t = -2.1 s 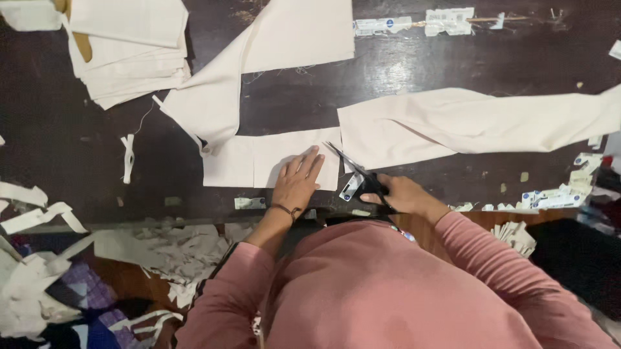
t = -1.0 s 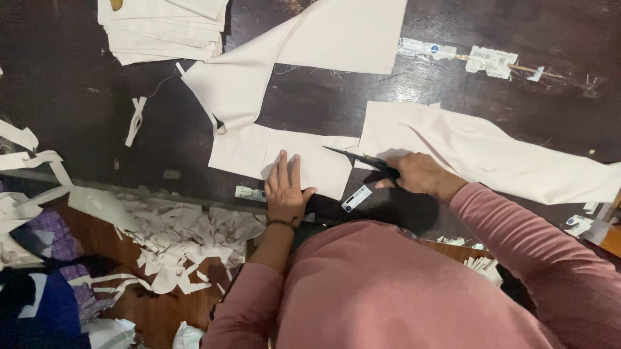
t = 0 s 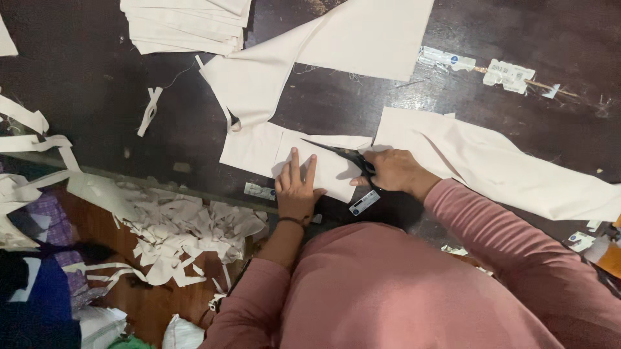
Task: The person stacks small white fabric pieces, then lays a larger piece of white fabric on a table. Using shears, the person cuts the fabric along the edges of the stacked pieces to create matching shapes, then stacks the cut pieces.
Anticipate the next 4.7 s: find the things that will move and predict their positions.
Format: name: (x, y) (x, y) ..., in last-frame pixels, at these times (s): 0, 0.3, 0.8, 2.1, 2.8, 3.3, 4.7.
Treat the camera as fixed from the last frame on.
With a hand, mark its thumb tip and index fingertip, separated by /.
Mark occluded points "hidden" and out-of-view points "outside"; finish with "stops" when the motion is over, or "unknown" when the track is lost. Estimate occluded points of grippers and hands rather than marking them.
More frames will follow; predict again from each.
black shears: (351, 156) (346, 154) (335, 150) (262, 208) (262, 207) (261, 203) (269, 172)
left hand: (332, 198)/(314, 161) (332, 198)/(314, 161) (330, 196)/(315, 162) (233, 183)/(250, 169) (229, 184)/(249, 170) (228, 181)/(243, 167) (234, 163)/(248, 148)
right hand: (367, 183)/(371, 170) (353, 182)/(363, 167) (348, 174)/(350, 163) (239, 219)/(249, 229) (238, 212)/(248, 226) (237, 215)/(251, 228) (246, 180)/(262, 195)

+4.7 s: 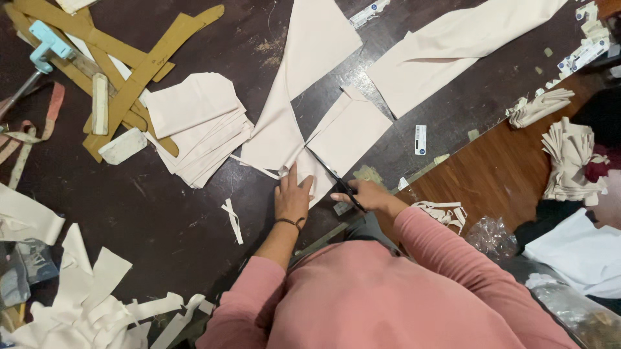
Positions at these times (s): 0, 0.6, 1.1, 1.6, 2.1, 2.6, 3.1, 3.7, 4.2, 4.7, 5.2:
black shears: (341, 183) (394, 162) (418, 138) (418, 138) (418, 138) (418, 138) (418, 138) (418, 138) hidden hidden hidden
small white fabric piece: (349, 134) (349, 134) (349, 134) (352, 150) (167, 83) (174, 118) (181, 122) (190, 141) hidden hidden hidden
stack of white fabric pieces: (198, 127) (198, 127) (198, 127) (198, 127) (198, 127) (196, 143) (199, 145) (183, 152) (194, 162) (214, 203) (281, 320)
triangular white fabric remnant: (286, 95) (287, 93) (281, 88) (300, 76) stops
left hand: (313, 202)/(311, 184) (326, 168)/(312, 159) (327, 157)/(321, 159) (300, 167)/(294, 165) (228, 167)/(225, 176) (208, 152)/(218, 164) (216, 163)/(217, 171) (190, 176)/(208, 170) (211, 167)/(209, 175) (223, 189)/(222, 196) (289, 302)/(282, 289)
right hand: (332, 201)/(351, 204) (383, 187)/(403, 187) (394, 160)/(387, 140) (346, 131)/(345, 131) (183, 114)/(178, 108) (190, 133)/(185, 129) (198, 136)/(187, 134) (232, 178)/(196, 164) (213, 155)/(207, 137) (226, 201)/(224, 177) (303, 301)/(313, 285)

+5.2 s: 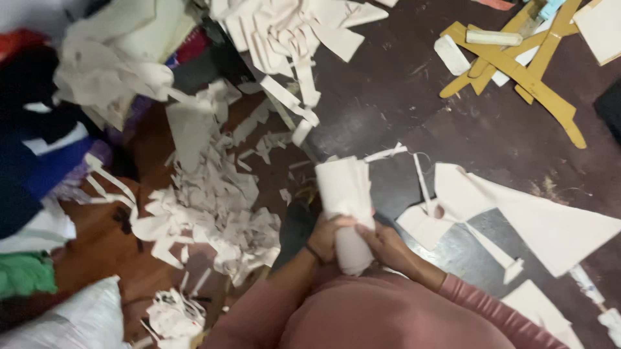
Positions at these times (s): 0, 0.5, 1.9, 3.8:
stack of white fabric pieces: (346, 211) (181, 166) (155, 142) (152, 185)
bunch of white fabric scraps: (277, 34) (280, 26) (367, 106) (367, 106)
notched white fabric offcut: (347, 27) (347, 27) (332, 20) (353, 32)
left hand: (369, 221)/(364, 210) (189, 193)/(198, 182) (163, 175)/(180, 171) (167, 209)/(181, 200)
right hand: (357, 231)/(359, 237) (264, 80)/(268, 81) (322, 74)/(324, 54) unknown

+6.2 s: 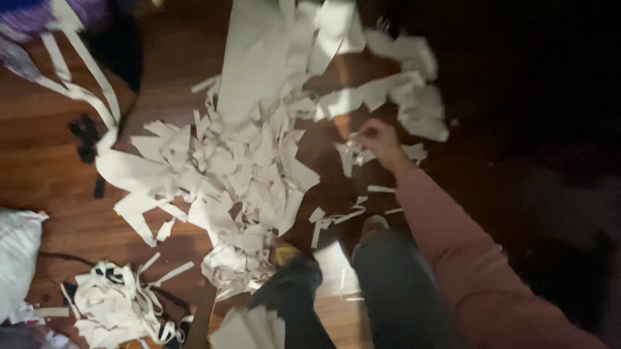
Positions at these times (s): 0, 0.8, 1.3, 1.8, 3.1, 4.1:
stack of white fabric pieces: (249, 330) outside hidden hidden outside hidden
narrow white fabric strip: (355, 151) hidden outside hidden outside hidden

